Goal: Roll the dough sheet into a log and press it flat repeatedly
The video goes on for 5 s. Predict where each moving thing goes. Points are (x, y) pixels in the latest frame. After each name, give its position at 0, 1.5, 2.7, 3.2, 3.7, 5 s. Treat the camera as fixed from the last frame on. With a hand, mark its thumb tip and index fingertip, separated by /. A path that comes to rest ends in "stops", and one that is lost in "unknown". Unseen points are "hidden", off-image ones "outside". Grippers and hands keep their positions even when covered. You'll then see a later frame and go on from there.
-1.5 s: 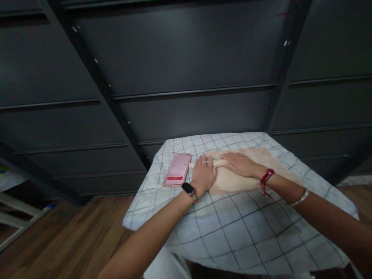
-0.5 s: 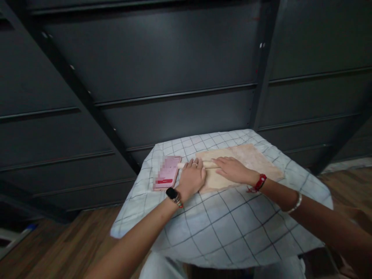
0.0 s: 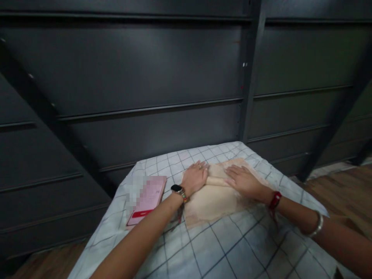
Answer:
wooden rolling pin: (217, 181) (219, 177) (213, 175) (209, 164) (211, 169) (216, 170)
left hand: (206, 170)/(208, 167) (213, 171)/(213, 168) (211, 175)/(209, 167) (202, 155)/(203, 156) (206, 165)/(206, 165) (213, 165)/(213, 163)
right hand: (227, 180)/(225, 172) (224, 177)/(220, 174) (218, 180)/(215, 172) (211, 156)/(211, 158) (213, 166)/(214, 167) (219, 171)/(217, 168)

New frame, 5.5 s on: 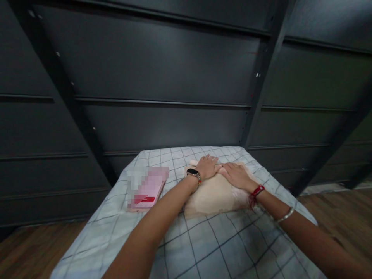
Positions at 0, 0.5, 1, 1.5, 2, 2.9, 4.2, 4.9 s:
wooden rolling pin: (219, 169) (222, 166) (213, 176) (194, 172) (195, 171) (196, 169) (200, 171) (219, 188)
left hand: (221, 167)/(217, 161) (221, 159)/(219, 163) (206, 180)/(206, 174) (197, 172)/(188, 166) unknown
right hand: (222, 172)/(221, 169) (223, 163)/(223, 166) (219, 177)/(210, 174) (195, 165)/(192, 163) (194, 162)/(191, 162) (194, 158)/(192, 158) (204, 167)/(203, 165) (228, 187)/(225, 178)

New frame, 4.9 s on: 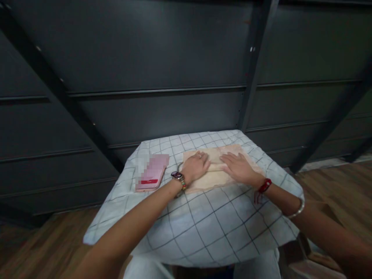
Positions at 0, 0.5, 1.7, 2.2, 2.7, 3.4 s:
wooden rolling pin: (214, 167) (216, 173) (220, 168) (221, 166) (219, 172) (226, 164)
left hand: (210, 161)/(208, 157) (212, 168)/(210, 161) (214, 162)/(213, 157) (218, 157)/(216, 153) (213, 159)/(216, 153) (223, 146)/(225, 141)
right hand: (222, 166)/(220, 159) (229, 173)/(225, 167) (230, 172)/(225, 167) (229, 165)/(225, 160) (230, 185)/(226, 175) (241, 174)/(238, 169)

